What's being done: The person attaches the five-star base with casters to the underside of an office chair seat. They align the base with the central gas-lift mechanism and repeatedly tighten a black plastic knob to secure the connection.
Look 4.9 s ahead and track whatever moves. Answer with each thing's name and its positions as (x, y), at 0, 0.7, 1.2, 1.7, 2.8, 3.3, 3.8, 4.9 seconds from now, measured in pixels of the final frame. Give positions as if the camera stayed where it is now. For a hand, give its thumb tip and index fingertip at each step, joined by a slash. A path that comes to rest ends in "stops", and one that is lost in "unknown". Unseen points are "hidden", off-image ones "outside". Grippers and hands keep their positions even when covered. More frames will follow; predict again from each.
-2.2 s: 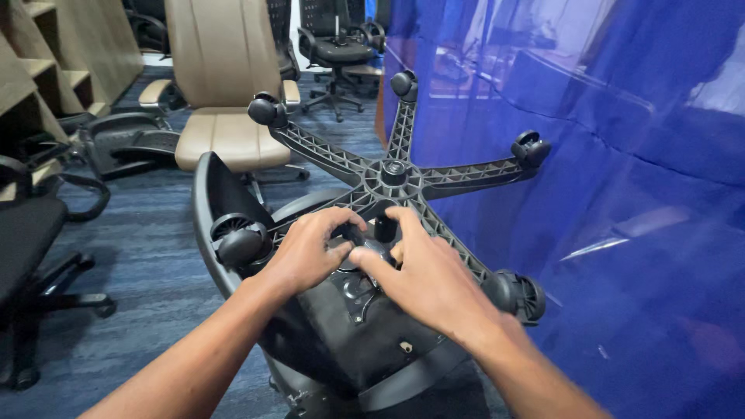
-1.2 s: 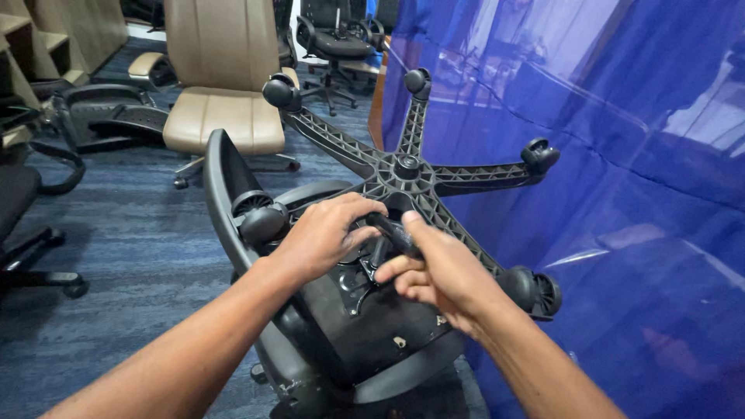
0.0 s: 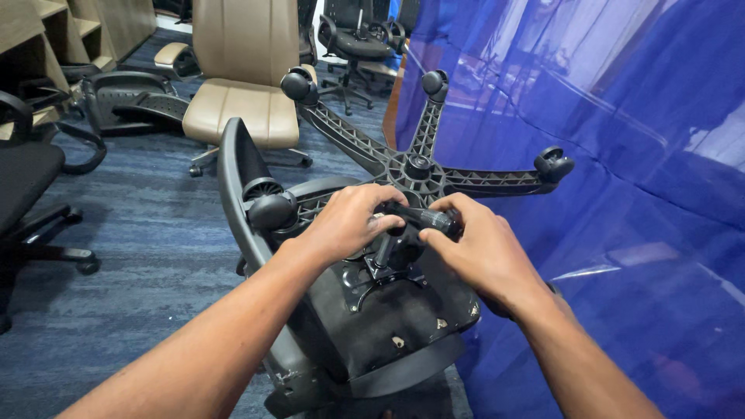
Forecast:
black plastic knob handle: (419, 218) (417, 221) (410, 214) (421, 205) (424, 178) (418, 178) (421, 178) (401, 187)
left hand: (402, 226)/(404, 202) (402, 232)/(405, 202) (396, 223)/(393, 195) (401, 215)/(394, 190) (407, 192)/(395, 173) (406, 195)/(397, 172) (397, 195)/(388, 173) (390, 199)/(377, 182)
right hand: (429, 236)/(439, 215) (421, 220)/(422, 227) (410, 225)/(423, 222) (424, 222)/(442, 202) (443, 188)/(436, 168) (430, 185)/(436, 171) (439, 192)/(436, 167) (415, 198)/(421, 192)

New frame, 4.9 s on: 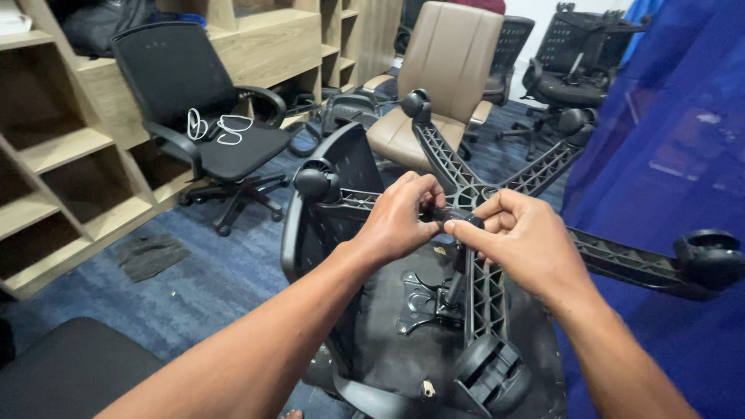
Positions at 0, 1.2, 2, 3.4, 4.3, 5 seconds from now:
black plastic knob handle: (454, 216) (472, 198) (457, 219) (468, 213) (470, 214) (459, 223)
left hand: (444, 227)/(435, 205) (454, 214)/(454, 189) (438, 231)/(438, 206) (450, 228)/(448, 194) (445, 229)/(443, 209) (443, 231)/(446, 203)
right hand: (453, 229)/(472, 228) (476, 202)/(493, 201) (462, 229)/(471, 219) (465, 215)/(475, 226) (467, 232)/(479, 222) (469, 223)/(474, 244)

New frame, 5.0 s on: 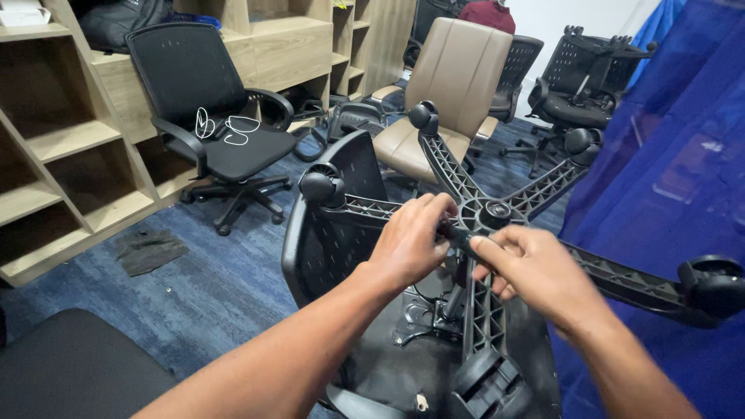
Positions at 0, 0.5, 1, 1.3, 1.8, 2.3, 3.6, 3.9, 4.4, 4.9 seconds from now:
black plastic knob handle: (461, 236) (472, 240) (467, 235) (469, 239) (471, 248) (468, 243) (479, 240) (484, 235) stops
left hand: (444, 244)/(449, 216) (450, 249)/(449, 216) (446, 241)/(447, 217) (446, 242)/(444, 219) (448, 255)/(451, 231) (453, 253)/(454, 227) (454, 247)/(455, 220) (456, 244)/(462, 217) (460, 254)/(460, 223) (468, 241)/(460, 214)
right hand: (471, 237)/(475, 258) (476, 247)/(479, 263) (469, 243)/(474, 253) (471, 254)/(488, 249) (469, 263)/(493, 248) (472, 259)/(487, 262) (495, 226)/(480, 256) (488, 243)/(489, 255) (489, 237)/(488, 249) (498, 251)/(506, 237)

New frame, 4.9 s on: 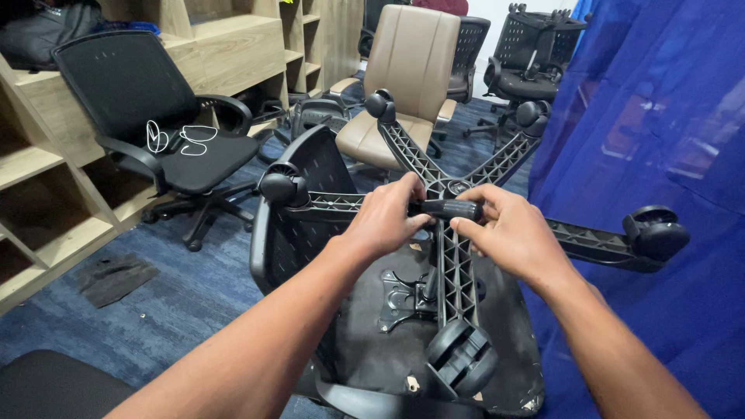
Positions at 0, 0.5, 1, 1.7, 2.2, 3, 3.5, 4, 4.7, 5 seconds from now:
right hand: (456, 225)/(462, 211) (445, 231)/(462, 209) (445, 228)/(458, 209) (449, 225)/(457, 207) (449, 228)/(458, 208) (462, 202)/(457, 224) (460, 214)/(459, 208) (451, 220)/(456, 203) (459, 215)/(463, 202) (467, 194)/(462, 227)

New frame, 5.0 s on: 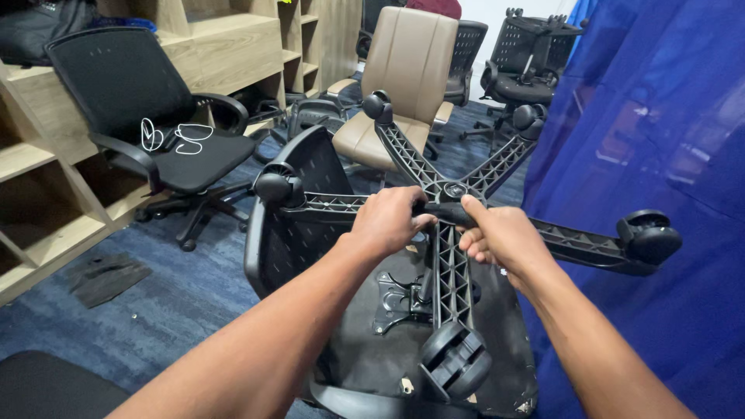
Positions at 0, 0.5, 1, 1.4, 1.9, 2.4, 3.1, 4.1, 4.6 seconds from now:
right hand: (467, 199)/(461, 232) (468, 225)/(473, 203) (462, 212)/(466, 198) (467, 216)/(463, 218) (469, 220)/(473, 202) (467, 223)/(467, 218) (468, 212)/(471, 202) (459, 221)/(461, 198) (463, 228)/(462, 204)

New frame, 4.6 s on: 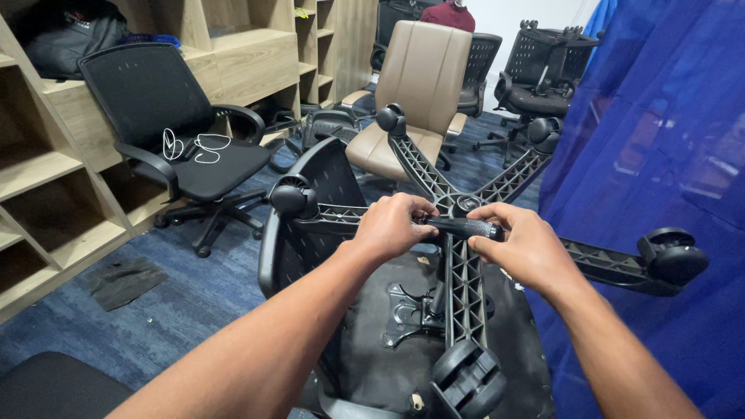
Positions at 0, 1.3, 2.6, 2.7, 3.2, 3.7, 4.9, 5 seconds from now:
black plastic knob handle: (463, 228) (456, 234) (461, 230) (461, 232) (456, 228) (456, 218) (429, 229) (430, 229)
left hand: (434, 237)/(433, 215) (439, 247)/(435, 227) (443, 242)/(430, 223) (443, 242)/(434, 222) (435, 243)/(427, 217) (433, 231)/(437, 211) (417, 242)/(416, 217) (418, 242)/(416, 216)
right hand: (473, 245)/(472, 220) (469, 228)/(471, 247) (481, 226)/(477, 253) (478, 227)/(474, 251) (462, 235)/(470, 236) (455, 229)/(474, 212) (420, 233)/(448, 248) (420, 231)/(446, 253)

